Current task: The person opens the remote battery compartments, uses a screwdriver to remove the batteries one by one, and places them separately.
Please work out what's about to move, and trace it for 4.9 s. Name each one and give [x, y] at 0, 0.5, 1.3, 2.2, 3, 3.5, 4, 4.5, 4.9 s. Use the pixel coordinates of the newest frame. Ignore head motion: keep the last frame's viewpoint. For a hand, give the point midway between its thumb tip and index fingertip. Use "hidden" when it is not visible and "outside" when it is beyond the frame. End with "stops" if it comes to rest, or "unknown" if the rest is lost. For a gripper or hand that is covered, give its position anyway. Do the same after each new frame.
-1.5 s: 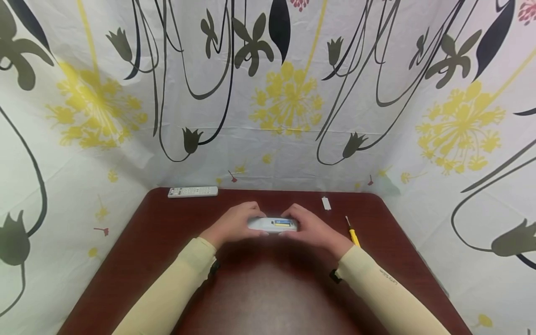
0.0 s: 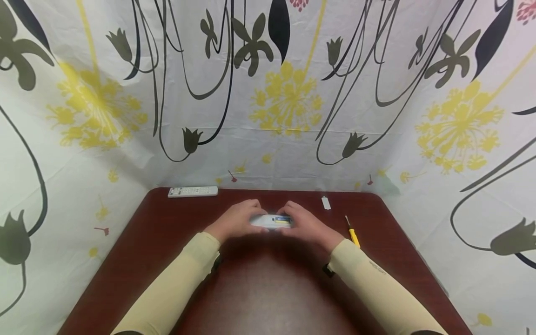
white remote with open battery compartment: [271, 221] [272, 216] [273, 209] [272, 216] stops
yellow battery: [282, 222] [282, 217] [282, 210] [280, 217] stops
blue battery: [282, 219] [282, 213] [282, 206] [280, 213] [280, 216] stops
left hand: [273, 225] [274, 219] [273, 209] [271, 217] stops
right hand: [282, 224] [283, 218] [283, 211] [281, 218] [281, 221] [280, 222] [280, 222] [280, 221] [290, 218]

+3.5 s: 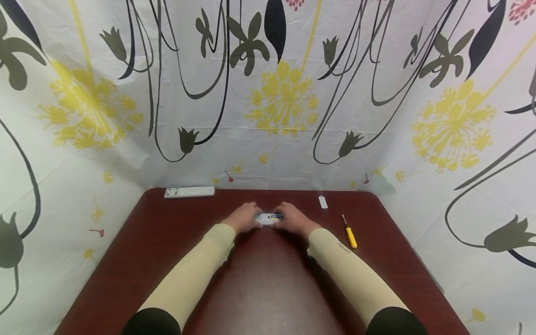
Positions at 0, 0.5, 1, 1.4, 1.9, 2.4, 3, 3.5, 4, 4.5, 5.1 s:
right hand: [277, 221] [277, 221] [277, 220] [287, 217] [309, 211] [332, 212] [350, 217] [354, 219] [353, 225] [350, 234] [351, 232]

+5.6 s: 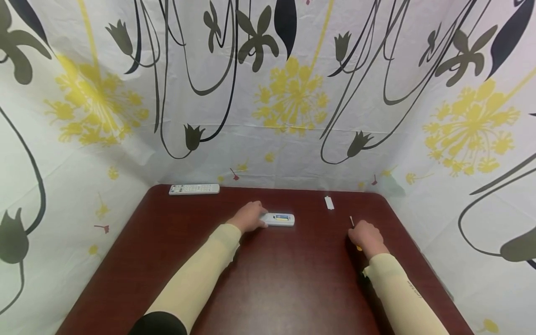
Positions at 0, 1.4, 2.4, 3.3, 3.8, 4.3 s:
yellow-handled screwdriver: [356, 234] [353, 228] [336, 219] [310, 220] [303, 219] [297, 213]
right hand: [360, 236] [357, 229] [338, 219] [310, 221] [306, 221] [304, 217]

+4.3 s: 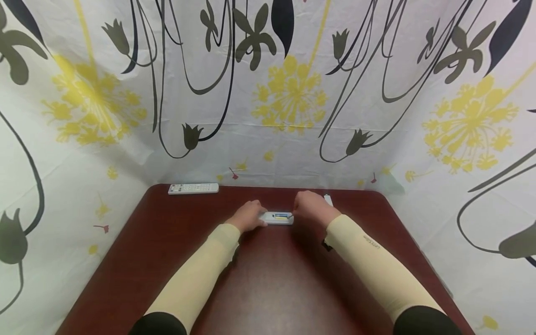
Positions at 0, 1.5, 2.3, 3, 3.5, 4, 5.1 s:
right hand: [303, 216] [305, 213] [304, 207] [304, 216] [304, 215] [296, 207] [304, 212]

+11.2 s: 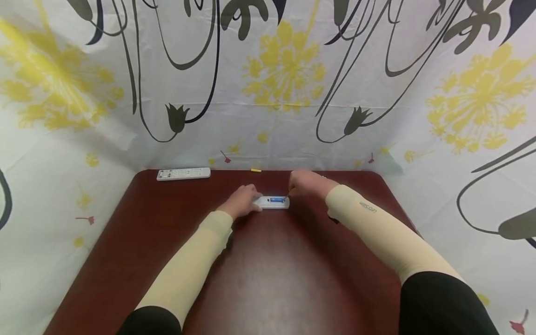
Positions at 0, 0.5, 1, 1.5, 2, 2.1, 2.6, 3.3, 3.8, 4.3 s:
blue battery: [277, 200] [277, 200] [277, 200] [277, 200] [277, 200] [277, 200] [277, 200] [277, 200] [277, 200] [266, 188]
right hand: [296, 196] [296, 193] [295, 194] [296, 196] [296, 191] [297, 191] [291, 198] [296, 201] [296, 202] [294, 184]

